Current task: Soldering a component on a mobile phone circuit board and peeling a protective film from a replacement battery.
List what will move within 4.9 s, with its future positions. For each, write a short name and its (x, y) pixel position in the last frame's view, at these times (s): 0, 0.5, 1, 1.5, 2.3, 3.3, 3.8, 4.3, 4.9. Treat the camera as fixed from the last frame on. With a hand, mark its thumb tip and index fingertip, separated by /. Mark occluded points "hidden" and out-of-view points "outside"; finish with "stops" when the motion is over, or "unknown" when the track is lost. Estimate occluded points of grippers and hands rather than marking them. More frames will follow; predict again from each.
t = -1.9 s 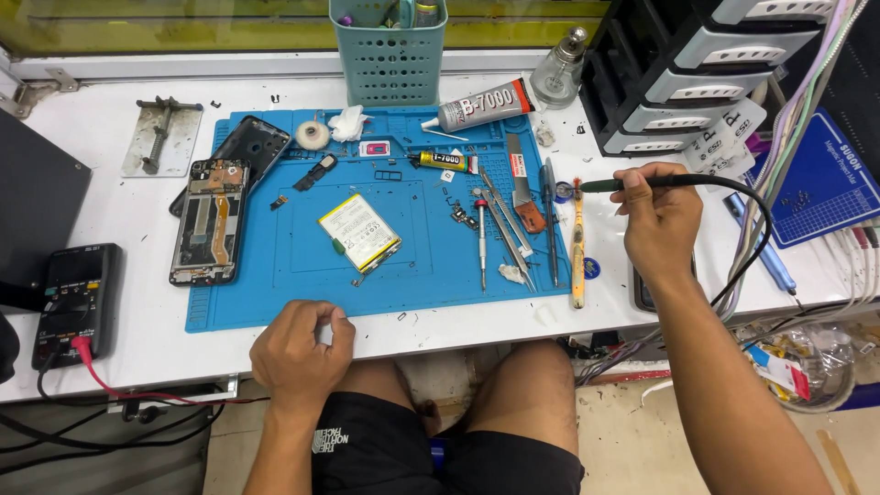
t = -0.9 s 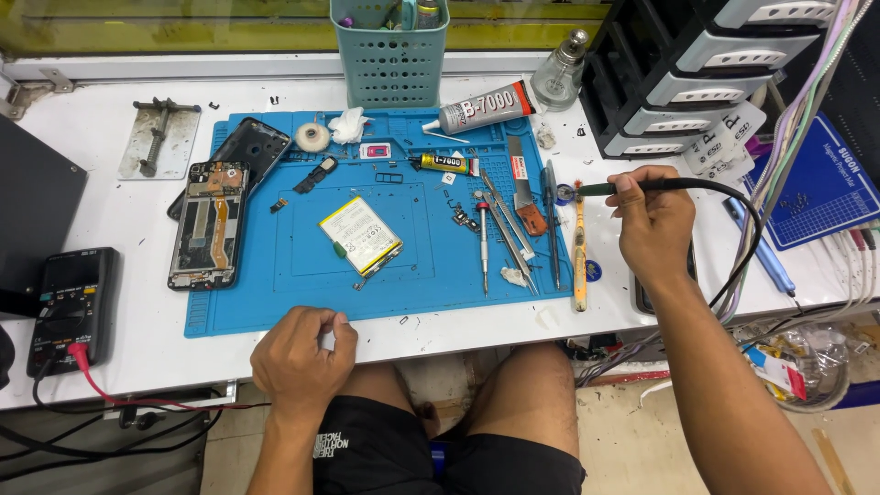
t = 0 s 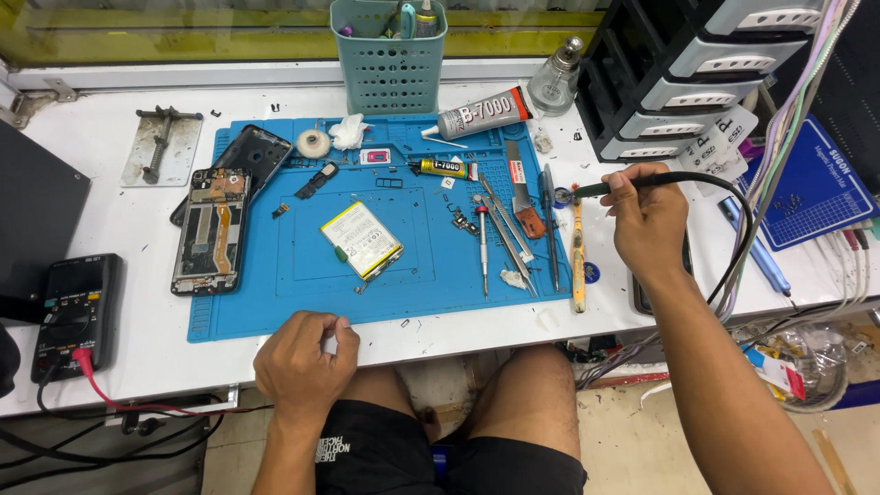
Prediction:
right hand: (616, 174)/(620, 180) (621, 175)/(623, 181) (614, 175)/(620, 181) (612, 173)/(615, 180) (607, 176)/(615, 182) (610, 188)/(611, 192) stops

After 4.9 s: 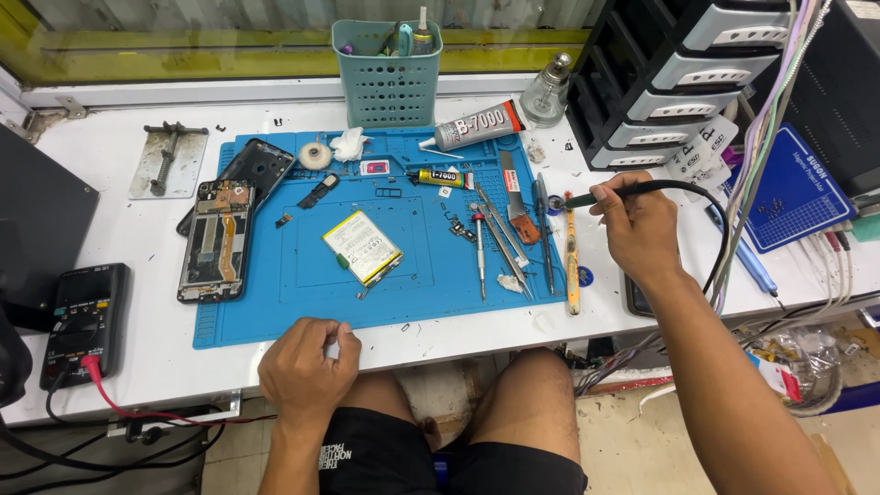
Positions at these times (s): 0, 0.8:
green and black soldering iron: (612, 194) (645, 194)
right hand: (599, 187)/(600, 197) (665, 178)/(664, 186)

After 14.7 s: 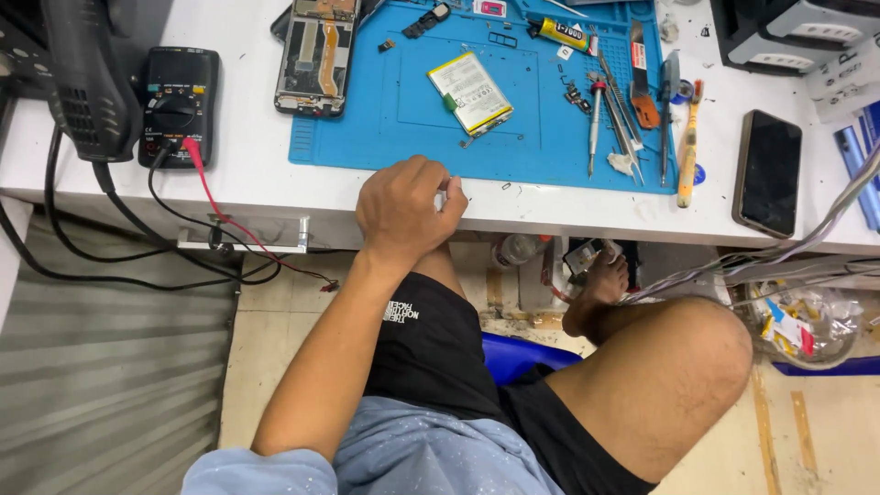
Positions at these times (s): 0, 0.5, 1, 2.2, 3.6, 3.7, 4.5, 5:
white phone battery with yellow edges: (470, 94) (470, 94) (472, 92) (504, 56) (510, 76) (512, 78) (514, 86) (507, 82)
left hand: (456, 178)/(443, 192) (460, 172)/(445, 186) (489, 107)/(466, 46) outside/(496, 21) outside/(523, 24) outside/(524, 27) (547, 5)/(528, 33) outside/(523, 27)

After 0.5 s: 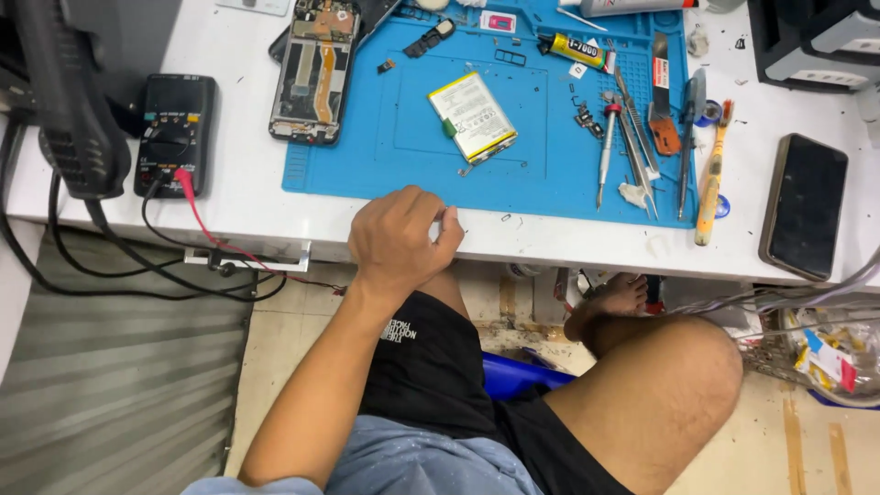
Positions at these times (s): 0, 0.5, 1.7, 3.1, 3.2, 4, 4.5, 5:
white phone battery with yellow edges: (473, 117) (473, 121) (508, 84) (512, 106) stops
left hand: (451, 212)/(435, 225) (485, 144)/(462, 79) (516, 17)/(496, 53) (540, 28)/(520, 60) (543, 31)/(522, 62) (545, 41)/(526, 69) (536, 30)/(521, 62) (540, 35)/(522, 65)

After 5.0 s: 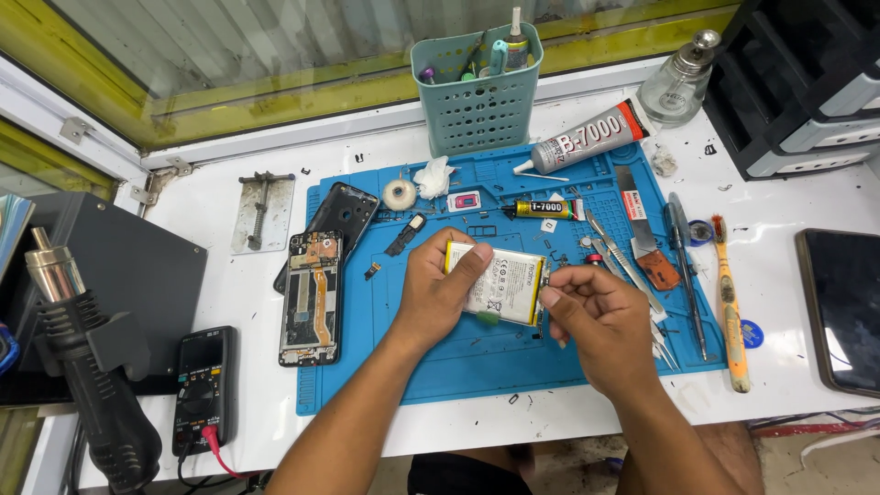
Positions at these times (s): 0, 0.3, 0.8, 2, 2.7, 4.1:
right hand: (550, 296)/(547, 287) (556, 296)/(547, 285) (549, 297)/(541, 285) (542, 300)/(547, 264) (546, 293)/(551, 266) (547, 295)/(550, 272)

